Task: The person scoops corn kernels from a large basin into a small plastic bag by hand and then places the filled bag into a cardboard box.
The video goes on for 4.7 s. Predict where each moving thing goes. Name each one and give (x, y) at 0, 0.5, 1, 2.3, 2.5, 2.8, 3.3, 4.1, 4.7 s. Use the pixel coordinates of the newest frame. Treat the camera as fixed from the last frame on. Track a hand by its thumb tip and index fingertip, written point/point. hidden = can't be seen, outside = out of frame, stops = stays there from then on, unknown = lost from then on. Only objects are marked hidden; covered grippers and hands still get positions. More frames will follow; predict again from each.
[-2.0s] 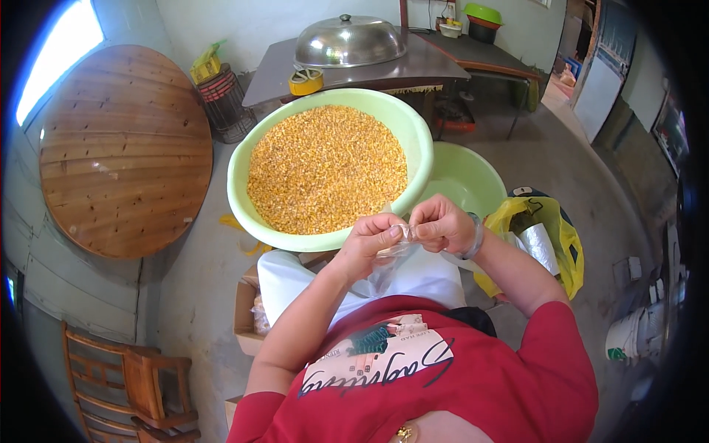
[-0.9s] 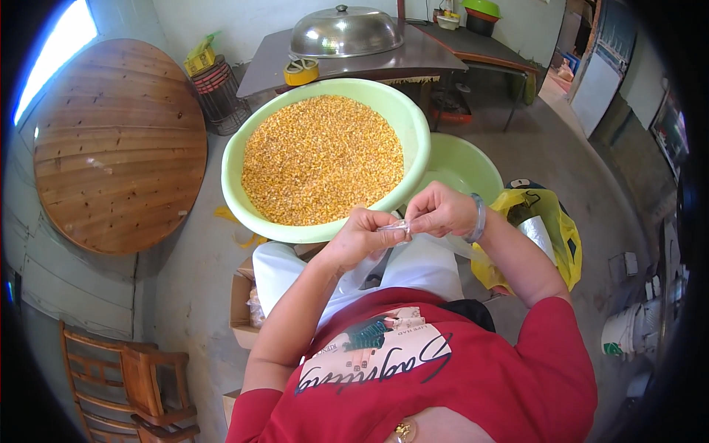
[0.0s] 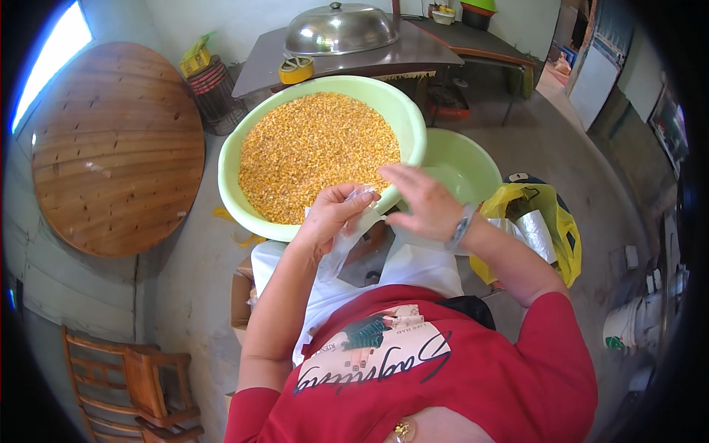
small clear plastic bag: (346, 233) (342, 221) (334, 216) (365, 264) (368, 267) (371, 268) (373, 259) (373, 258) (385, 260)
left hand: (369, 197)/(375, 200) (348, 176)/(344, 167) (379, 248)/(378, 190) (387, 255)/(391, 249) (390, 259)/(394, 254) (393, 261)/(397, 256) (391, 250)/(395, 236) (396, 253)/(400, 249) (402, 255)/(408, 251)
right hand: (394, 211)/(386, 177) (384, 245)/(376, 245) (398, 240)/(391, 237) (403, 243)/(398, 244) (406, 248)/(400, 249) (410, 249)/(403, 251) (413, 231)/(402, 227) (411, 244)/(409, 243) (413, 243)/(416, 246)

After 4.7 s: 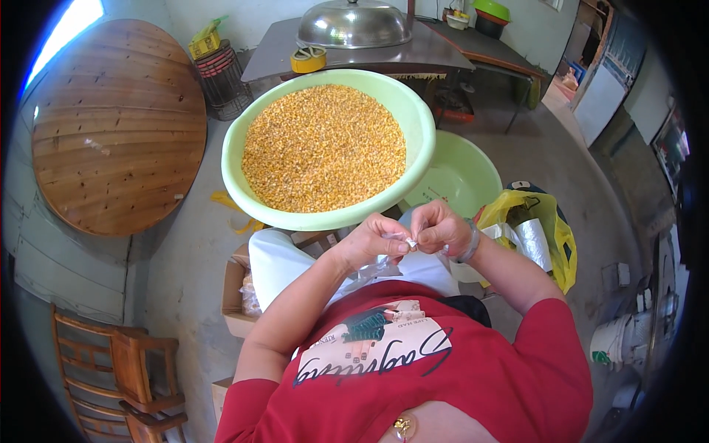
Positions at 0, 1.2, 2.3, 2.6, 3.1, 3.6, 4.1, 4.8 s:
small clear plastic bag: (388, 255) (336, 195) (310, 178) (306, 175) (311, 176) stops
left hand: (405, 250)/(411, 247) (289, 158)/(306, 160) (294, 154)/(295, 151) (274, 149)/(276, 149) (300, 157)/(303, 161) (301, 161)/(303, 159) (302, 160)/(303, 160) (293, 153)/(298, 156)
right hand: (417, 239)/(420, 242) (371, 217)/(355, 198) (310, 157)/(311, 157) (309, 154)/(311, 157) (306, 157)/(306, 158) (308, 161)/(310, 163) (311, 161)/(312, 162) (307, 166)/(310, 166)

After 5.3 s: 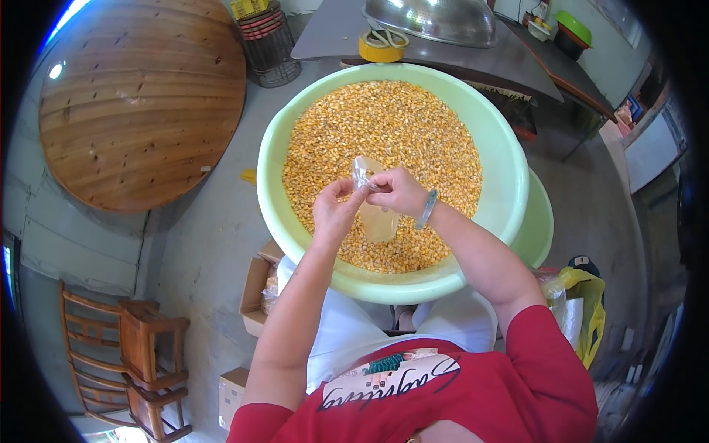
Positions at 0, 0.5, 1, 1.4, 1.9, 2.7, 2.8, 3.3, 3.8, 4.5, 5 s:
small clear plastic bag: (374, 204) (369, 215) (375, 206) (379, 189) (364, 178) (361, 203) (369, 204) (364, 194) (381, 189) (355, 192) (349, 199)
left hand: (361, 188)/(354, 187) (363, 192)/(352, 193) (365, 193)/(360, 193) (359, 186)/(360, 191) (363, 192)/(361, 192) (345, 187)/(345, 196) (362, 196)/(358, 202) (335, 187)/(337, 192) (356, 198)/(348, 205) (325, 186)/(335, 197) (320, 187)/(327, 195)
right hand: (365, 200)/(370, 198) (368, 196)/(372, 198) (367, 200)/(375, 195) (378, 179)/(384, 180) (368, 188)/(374, 185) (358, 200)/(361, 185) (365, 195)/(369, 183) (380, 184)/(375, 184) (394, 167)/(388, 170) (401, 186)/(388, 165) (374, 227)/(374, 224)

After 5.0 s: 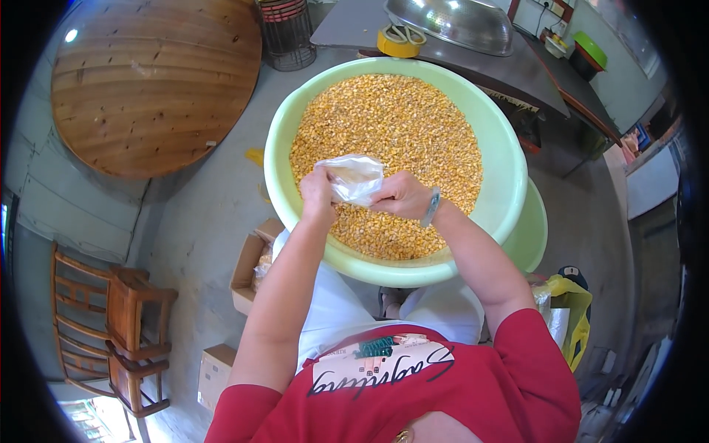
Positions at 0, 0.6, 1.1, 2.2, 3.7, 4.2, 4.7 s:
small clear plastic bag: (353, 181) (357, 203) (374, 201) (378, 208) (409, 166) (424, 147) (436, 148)
left hand: (327, 167)/(332, 175) (335, 160)/(336, 175) (357, 182)/(349, 185) (362, 174)/(359, 183) (409, 210)/(411, 203) (407, 209)/(407, 205) (401, 204)/(380, 169)
right hand: (375, 210)/(374, 206) (385, 185)/(382, 170) (398, 169)/(392, 167) (390, 184)/(390, 188) (423, 129)/(398, 145) (454, 119)/(422, 108) (434, 130)/(446, 99)

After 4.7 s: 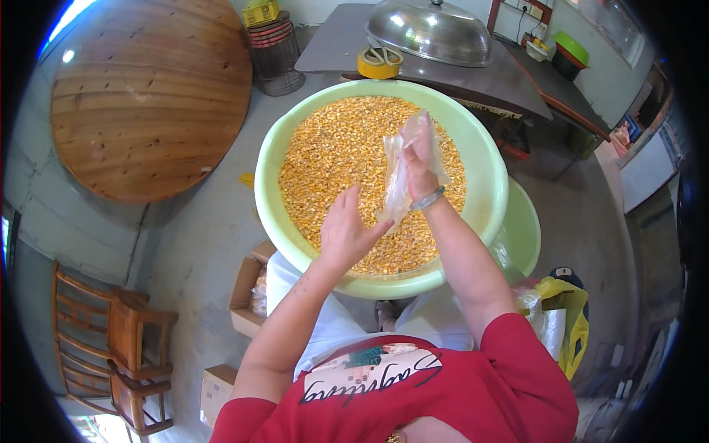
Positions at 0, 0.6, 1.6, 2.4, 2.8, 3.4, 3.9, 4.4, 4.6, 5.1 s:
small clear plastic bag: (412, 164) (376, 175) (374, 195) (358, 216) (352, 218) (368, 217) (368, 218) (367, 224) stops
left hand: (382, 220)/(360, 189) (325, 187)/(331, 188) (332, 206)/(330, 203) (324, 194)/(321, 201) (333, 208)/(323, 204) (341, 217)/(331, 214) (344, 214)/(333, 214) (336, 220)/(335, 219) (341, 216)/(335, 218) (333, 217)/(332, 218)
right hand: (407, 148)/(420, 116) (379, 178)/(390, 136) (365, 183)/(387, 168) (357, 247)/(349, 246) (365, 213)/(352, 195) (394, 168)/(388, 165) (398, 230)/(400, 221) (412, 206)/(423, 208) (418, 217)/(429, 214) (392, 185)/(400, 198)

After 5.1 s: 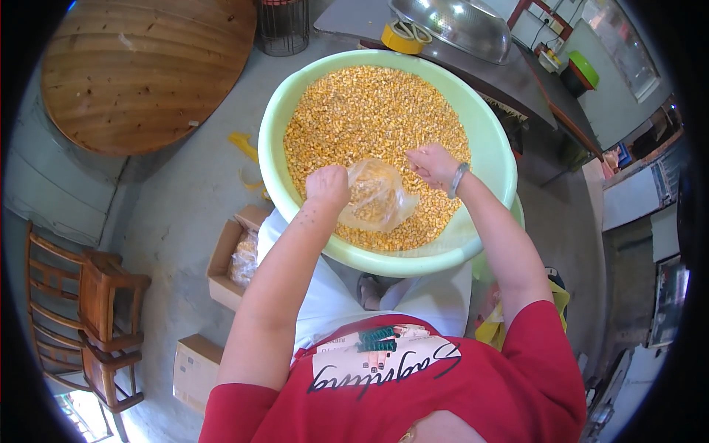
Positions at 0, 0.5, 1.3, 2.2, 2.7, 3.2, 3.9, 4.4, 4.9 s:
left hand: (339, 185)/(338, 185) (337, 188)/(338, 185) (347, 204)/(338, 194) (340, 199)/(336, 190) (337, 197)/(334, 192) (351, 194)/(336, 188) (351, 177)/(345, 176) (354, 179)/(345, 178) (357, 189)/(348, 185)
right hand: (406, 160)/(412, 175) (367, 181)/(364, 186) (386, 212)/(393, 208) (346, 185)/(354, 194) (414, 155)/(408, 154) (385, 197)/(390, 198) (390, 157)/(394, 168) (377, 181)/(376, 184) (390, 180)/(386, 172)

